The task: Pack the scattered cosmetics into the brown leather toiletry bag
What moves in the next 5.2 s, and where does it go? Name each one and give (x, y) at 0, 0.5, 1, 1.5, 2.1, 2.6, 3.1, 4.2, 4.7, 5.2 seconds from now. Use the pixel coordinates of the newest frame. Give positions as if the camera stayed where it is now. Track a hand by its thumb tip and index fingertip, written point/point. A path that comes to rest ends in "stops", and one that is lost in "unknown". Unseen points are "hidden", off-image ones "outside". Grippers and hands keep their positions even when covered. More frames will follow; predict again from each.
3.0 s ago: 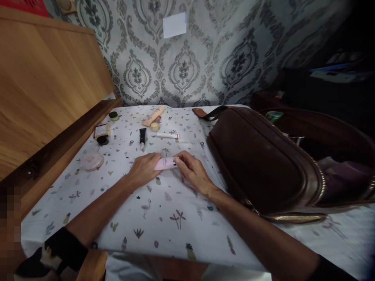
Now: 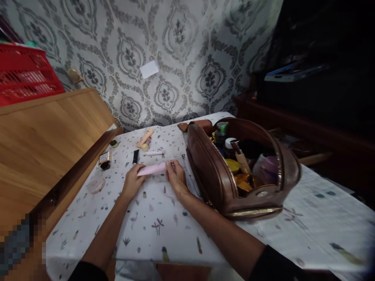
pink cosmetic tube: (154, 169) (144, 164) (147, 156) (170, 165) (192, 166) (205, 177) (331, 113) hidden (225, 147) (223, 147)
left hand: (146, 174)/(146, 167) (149, 167)/(151, 164) (162, 168)/(158, 167) (182, 180)/(175, 177) (190, 178)/(179, 174) (212, 215)/(199, 199) (224, 151)/(219, 127) (204, 167)/(216, 154) (204, 173)/(208, 150) (203, 172)/(208, 152)
right hand: (167, 161)/(166, 165) (159, 167)/(159, 167) (153, 167)/(158, 155) (168, 156)/(173, 156) (194, 152)/(200, 165) (185, 167)/(189, 151) (350, 86)/(327, 101) (210, 140)/(205, 140) (224, 147)/(211, 140) (222, 153)/(220, 151)

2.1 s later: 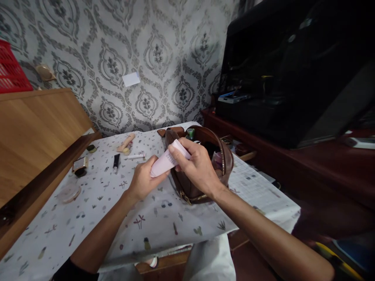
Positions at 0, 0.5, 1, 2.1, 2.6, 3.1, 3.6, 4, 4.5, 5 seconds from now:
pink cosmetic tube: (168, 160) (175, 164) (229, 122) hidden (192, 146) (191, 146) (186, 148) (185, 147) (185, 143) (184, 143)
left hand: (167, 171)/(158, 169) (181, 189)/(173, 184) (189, 146)/(186, 130) (177, 161)/(186, 152) (177, 167)/(180, 149) stops
right hand: (168, 147)/(174, 158) (162, 155)/(165, 146) (233, 110)/(230, 117) (182, 142)/(178, 141) (191, 147)/(182, 142) (190, 151)/(189, 150) (185, 145)/(182, 144) (184, 144)/(181, 142) (187, 140)/(180, 136) (183, 141)/(179, 136)

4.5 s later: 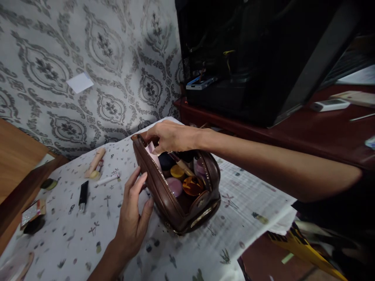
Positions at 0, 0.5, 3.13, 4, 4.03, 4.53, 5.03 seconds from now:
pink cosmetic tube: (154, 157) (153, 156) (160, 160) (160, 160) (160, 160) (163, 165) (161, 166)
right hand: (154, 152)/(146, 148) (150, 155)/(146, 148) (179, 155)/(181, 156) (171, 154)/(169, 153) (171, 154)/(169, 153) (181, 155)/(181, 158) (187, 159)/(189, 163)

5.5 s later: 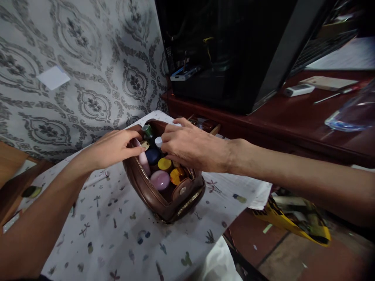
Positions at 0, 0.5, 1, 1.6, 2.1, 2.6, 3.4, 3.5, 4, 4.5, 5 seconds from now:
pink cosmetic tube: (144, 161) (143, 158) (142, 156) (141, 156) (136, 146) stops
slim white tube: (97, 179) (97, 179) (97, 179) (97, 179) (97, 179) (97, 179) (97, 179) (97, 179) (93, 189) (100, 195) (101, 202)
left hand: (148, 147)/(138, 149) (146, 144)/(144, 140) (144, 146)/(142, 137) (144, 147)/(142, 136) (128, 132)/(132, 134) (134, 131)/(135, 140) (89, 171)/(91, 166) (95, 177)/(93, 171) (88, 192)/(90, 188) (97, 197)/(102, 193) (104, 203)/(105, 200)
right hand: (167, 153)/(173, 157) (154, 140)/(156, 143) (155, 140)/(153, 143) (146, 143)/(144, 140) (153, 143)/(152, 145) (153, 143)/(151, 145) (118, 184)/(120, 188) (104, 228)/(107, 233) (97, 212)/(95, 219) (106, 201)/(102, 200) (112, 200)/(108, 192)

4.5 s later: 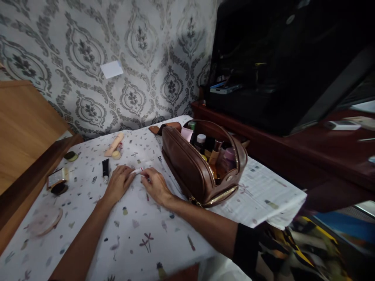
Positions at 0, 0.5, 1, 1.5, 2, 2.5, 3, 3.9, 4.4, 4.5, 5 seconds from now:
slim white tube: (138, 171) (139, 177) (140, 173) (141, 169) (138, 170) (138, 171) (138, 172) (141, 168) (238, 134) (240, 135) (240, 131)
left hand: (134, 173)/(135, 171) (140, 179)/(140, 177) (140, 176)/(137, 172) (132, 168)/(131, 180) (132, 170)/(131, 171) (128, 166)/(130, 178) (132, 172)/(131, 173) (138, 163)/(139, 160) (198, 174)/(209, 154) (195, 175)/(204, 155) (197, 164)/(203, 149)
right hand: (142, 178)/(139, 176) (146, 179)/(142, 171) (147, 167)/(147, 173) (146, 166)/(148, 171) (143, 167)/(147, 172) (141, 170)/(144, 169) (143, 167)/(149, 173) (152, 175)/(148, 169) (248, 133)/(247, 133) (248, 133)/(248, 134) (247, 127)/(245, 130)

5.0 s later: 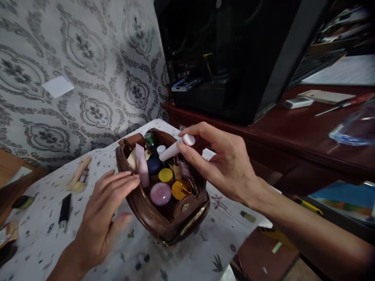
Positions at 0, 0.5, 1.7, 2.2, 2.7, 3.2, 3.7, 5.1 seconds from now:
pink cosmetic tube: (142, 165) (142, 165) (142, 165) (142, 165) (156, 176) (147, 172) (144, 173) (142, 167)
slim white tube: (174, 149) (133, 124) hidden (133, 159) (133, 159) hidden hidden hidden
left hand: (131, 205)/(141, 179) (128, 151)/(132, 163) (115, 155)/(124, 149) (118, 157)/(127, 149) (121, 159)/(130, 152) (123, 158)/(133, 152) (123, 157)/(131, 149) (121, 163)/(128, 148)
right hand: (179, 143)/(181, 145) (137, 117)/(134, 115) (129, 147)/(130, 145) (165, 169)/(167, 166) (158, 174)/(166, 170) (143, 157)/(135, 158) (135, 152)/(132, 160) (134, 162)/(129, 161)

